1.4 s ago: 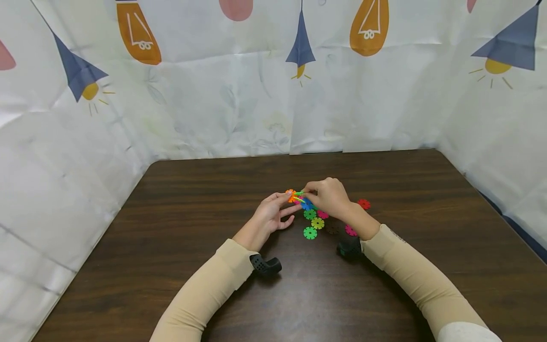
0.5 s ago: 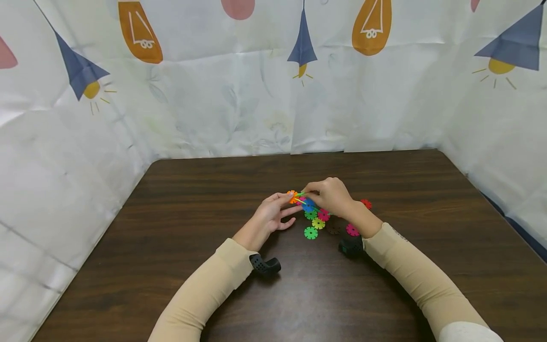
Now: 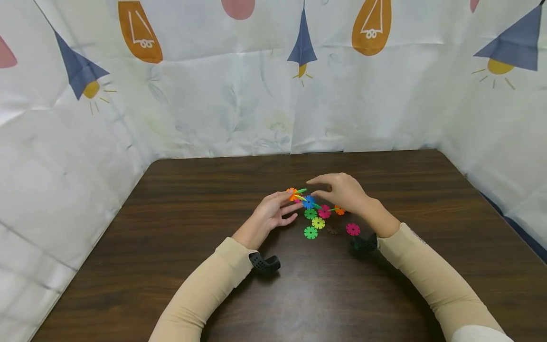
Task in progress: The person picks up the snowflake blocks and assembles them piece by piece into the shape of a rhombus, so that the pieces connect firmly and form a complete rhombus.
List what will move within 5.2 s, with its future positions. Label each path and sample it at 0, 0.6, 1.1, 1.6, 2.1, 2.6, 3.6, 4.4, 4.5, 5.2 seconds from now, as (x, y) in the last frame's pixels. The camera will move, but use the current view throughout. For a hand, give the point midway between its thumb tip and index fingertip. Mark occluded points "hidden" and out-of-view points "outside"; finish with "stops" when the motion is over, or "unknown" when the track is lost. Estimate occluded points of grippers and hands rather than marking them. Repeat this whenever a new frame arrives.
red snowflake block: (365, 204) (365, 204) (364, 203) (367, 202) (347, 179) (315, 175) (299, 188) stops
right hand: (304, 190) (347, 196) (356, 205) (357, 203) (339, 180) (307, 173) (289, 182) (287, 187) stops

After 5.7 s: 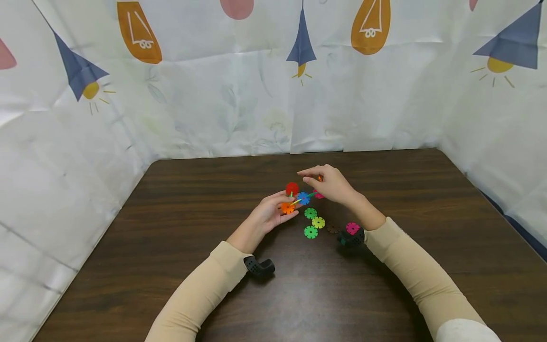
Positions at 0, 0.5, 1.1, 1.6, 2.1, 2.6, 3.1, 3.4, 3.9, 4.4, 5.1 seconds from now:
chain of interlocked multicolored snowflake blocks: (303, 199) (289, 194) (273, 190) (272, 192) (272, 194) (275, 196) (282, 200) (285, 202) (285, 204) (284, 207) (286, 210)
red snowflake block: (292, 189) (276, 187) (260, 185) (260, 186) (261, 186) (264, 188) (272, 190) (276, 191) (277, 193) (280, 195) (282, 197)
magenta snowflake block: (301, 201) (301, 201) (300, 200) (299, 200) (300, 199) (299, 179) (292, 176) (285, 180) (281, 183) (282, 187) (284, 190)
left hand: (285, 194) (270, 192) (252, 190) (249, 189) (251, 187) (253, 189) (262, 194) (265, 194) (268, 194) (270, 194) (271, 198)
right hand: (293, 178) (302, 179) (294, 198) (292, 201) (293, 200) (290, 180) (284, 176) (278, 180) (275, 183) (278, 186) (279, 188)

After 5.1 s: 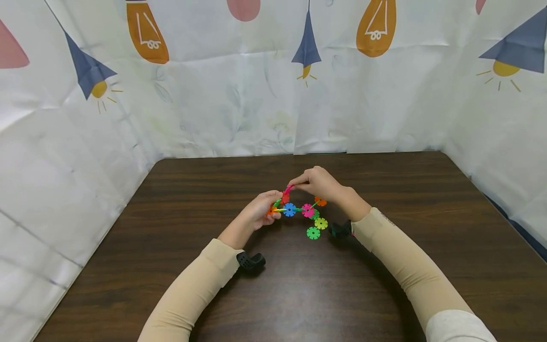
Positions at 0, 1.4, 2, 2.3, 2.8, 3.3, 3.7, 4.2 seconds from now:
chain of interlocked multicolored snowflake blocks: (290, 210) (288, 199) (288, 201) (286, 199) (288, 201) (287, 203) stops
magenta snowflake block: (288, 190) (282, 183) (282, 182) (278, 182) (281, 183) (282, 185) (283, 186) (286, 188)
yellow snowflake block: (320, 223) (320, 223) (320, 223) (320, 223) (320, 221) (322, 216) (318, 193) (307, 179)
left hand: (275, 198) (271, 193) (272, 191) (269, 187) (270, 188) (271, 190) stops
right hand: (283, 188) (302, 184) (313, 213) (316, 224) (314, 224) (315, 215) (311, 194) (299, 178)

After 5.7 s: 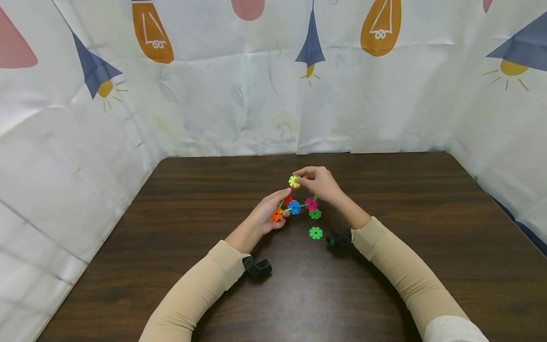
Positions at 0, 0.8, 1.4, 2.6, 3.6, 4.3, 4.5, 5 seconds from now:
red snowflake block: (287, 199) (293, 196) (292, 199) (276, 196) (283, 203) stops
magenta snowflake block: (291, 191) hidden hidden (278, 188) (284, 195) stops
yellow snowflake block: (294, 181) (296, 180) (295, 181) (279, 180) (286, 186) stops
green snowflake block: (315, 214) (315, 214) (315, 214) (315, 214) (319, 210) (310, 185) (305, 181) (299, 181)
left hand: (283, 191) (287, 188) (288, 187) (276, 177) (283, 184) stops
right hand: (286, 178) (289, 176) (286, 178) (302, 189) (311, 209) (303, 183) (296, 180) (292, 179)

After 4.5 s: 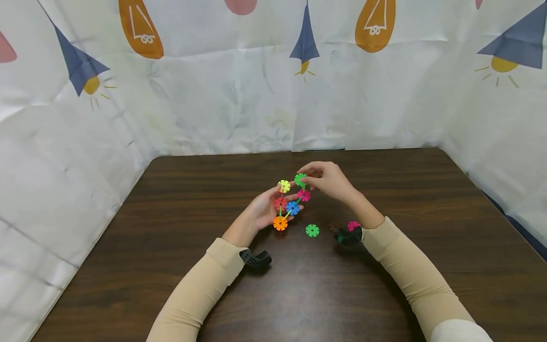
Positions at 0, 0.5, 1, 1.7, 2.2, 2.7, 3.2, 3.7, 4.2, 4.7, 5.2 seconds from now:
chain of interlocked multicolored snowflake blocks: (292, 208) (292, 208) (292, 210) (289, 211) (292, 211) (290, 208) (290, 208) (293, 219) stops
green snowflake block: (301, 180) (295, 179) (293, 183) (291, 184) (291, 183) (288, 180) (286, 182) (286, 184) stops
light green snowflake block: (312, 231) (312, 231) (312, 231) (312, 231) (312, 231) (312, 231) (312, 231) (312, 230) (313, 230) (313, 213) (303, 185)
right hand: (291, 178) (287, 177) (286, 181) (284, 183) (287, 180) (297, 184) (302, 215) (303, 235) (305, 234) (303, 213) (295, 183)

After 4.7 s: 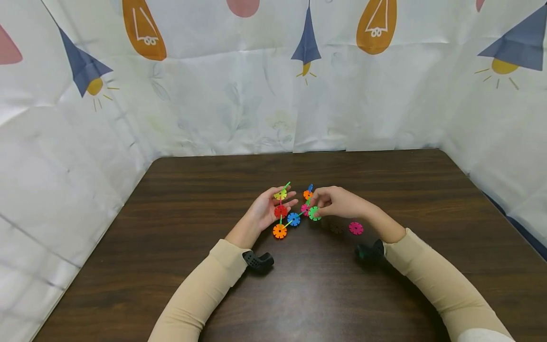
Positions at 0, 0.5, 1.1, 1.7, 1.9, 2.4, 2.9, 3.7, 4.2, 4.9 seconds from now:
light green snowflake block: (315, 214) (305, 186) (295, 178) (291, 182) (292, 182) (291, 184) stops
right hand: (304, 213) (296, 184) (287, 175) (284, 178) (285, 178) (283, 180) (285, 183) (286, 184) (305, 191) (325, 228)

